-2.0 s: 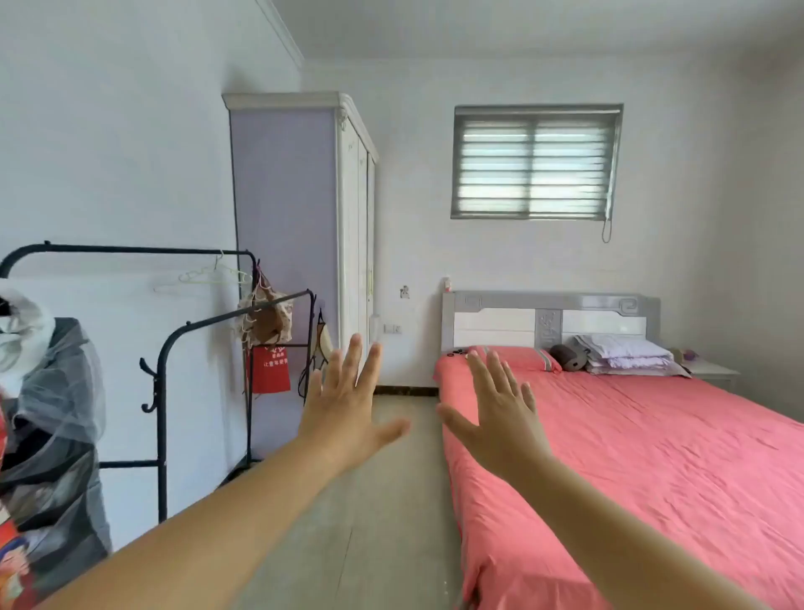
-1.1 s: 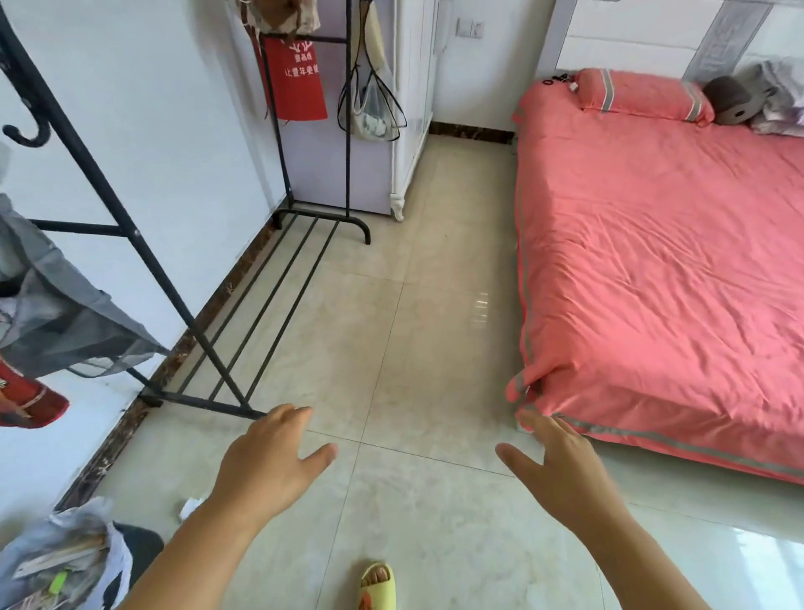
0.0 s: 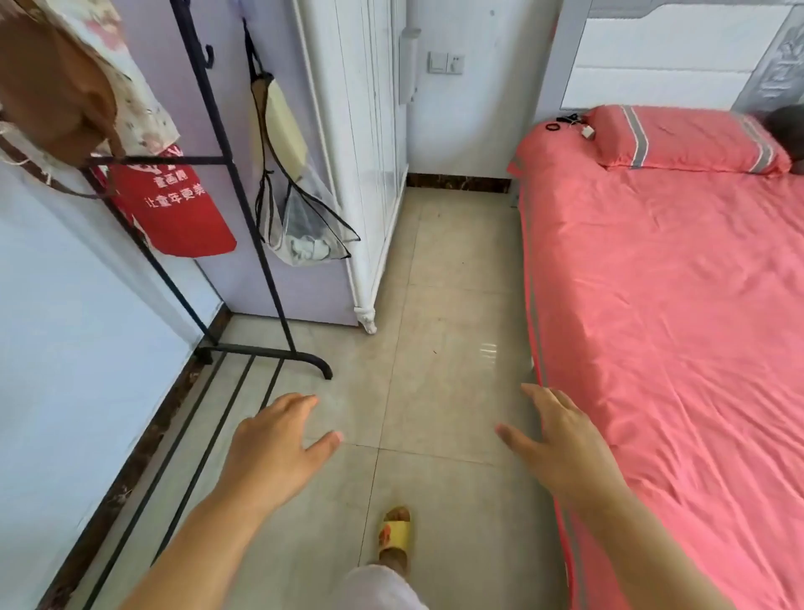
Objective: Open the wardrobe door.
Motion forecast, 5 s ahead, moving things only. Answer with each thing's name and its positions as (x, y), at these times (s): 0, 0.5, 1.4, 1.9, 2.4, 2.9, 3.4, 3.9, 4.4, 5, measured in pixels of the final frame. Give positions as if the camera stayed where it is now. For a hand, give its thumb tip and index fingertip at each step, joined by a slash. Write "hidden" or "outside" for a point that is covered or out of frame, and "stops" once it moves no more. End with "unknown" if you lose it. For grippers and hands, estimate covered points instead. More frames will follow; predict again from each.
white wardrobe door with gold handle: (377, 107) (377, 107) (377, 107) (377, 107) (377, 107) (377, 107) outside outside outside outside
left hand: (343, 422)/(322, 382) (458, 214)/(439, 206) (476, 88)/(462, 89) (453, 58)/(438, 62) (440, 33)/(423, 36) outside outside outside outside outside
right hand: (496, 418)/(518, 377) (537, 223)/(557, 209) (527, 87)/(533, 84) (480, 54)/(478, 52) (444, 32)/(434, 32) outside outside outside outside outside

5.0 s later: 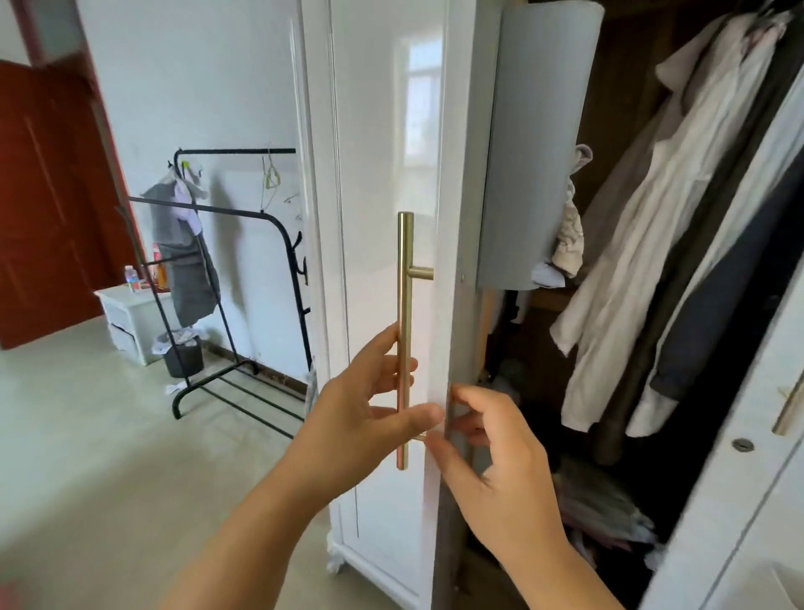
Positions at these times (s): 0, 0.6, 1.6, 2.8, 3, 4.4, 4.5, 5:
white wardrobe door with gold handle: (427, 340) (399, 319) (524, 39) stops
white wardrobe door with gold handle and keyhole: (754, 503) (754, 503) (754, 503) outside outside hidden hidden hidden
left hand: (447, 411)/(411, 318) (319, 354)/(303, 303) (672, 365)/(688, 348) (752, 358)/outside (765, 366)/outside unknown
right hand: (419, 428)/(437, 389) (341, 421)/(362, 358) (763, 427)/(769, 391) (787, 384)/outside (798, 400)/outside unknown

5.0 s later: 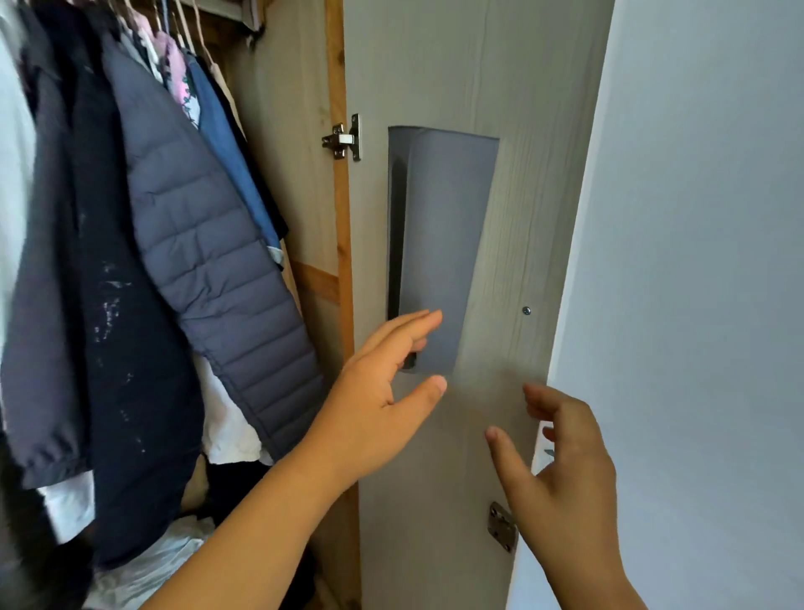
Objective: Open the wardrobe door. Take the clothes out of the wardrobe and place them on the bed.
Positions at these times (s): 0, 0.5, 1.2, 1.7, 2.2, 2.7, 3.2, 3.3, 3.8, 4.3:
left hand: (444, 375)/(444, 306) (100, 419)/(60, 335) outside outside outside outside outside outside outside outside
right hand: (485, 433)/(519, 389) (219, 425)/(243, 360) (18, 242)/(10, 208) outside outside outside outside outside outside (12, 213)/(53, 231)

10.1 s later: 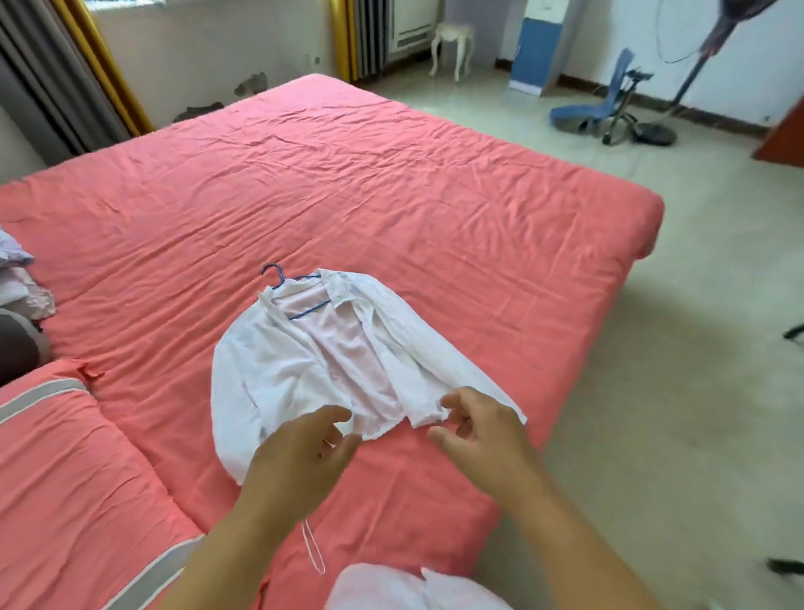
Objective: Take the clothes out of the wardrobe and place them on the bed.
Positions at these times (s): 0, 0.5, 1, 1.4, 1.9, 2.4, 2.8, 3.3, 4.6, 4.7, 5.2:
left hand: (358, 430)/(356, 407) outside unknown
right hand: (429, 425)/(434, 399) outside unknown

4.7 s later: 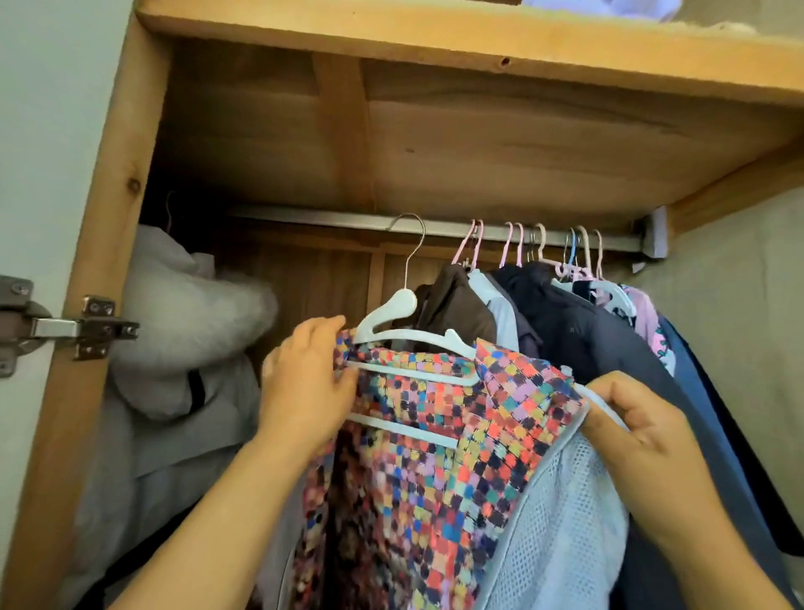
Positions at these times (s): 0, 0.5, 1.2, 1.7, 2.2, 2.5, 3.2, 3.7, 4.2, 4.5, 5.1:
light jacket with multicolored lining on white hanger: (433, 491) outside outside hidden hidden hidden hidden hidden hidden hidden hidden
left hand: (349, 360)/(340, 311) (305, 554)/(307, 562) unknown
right hand: (559, 394)/(572, 417) outside unknown

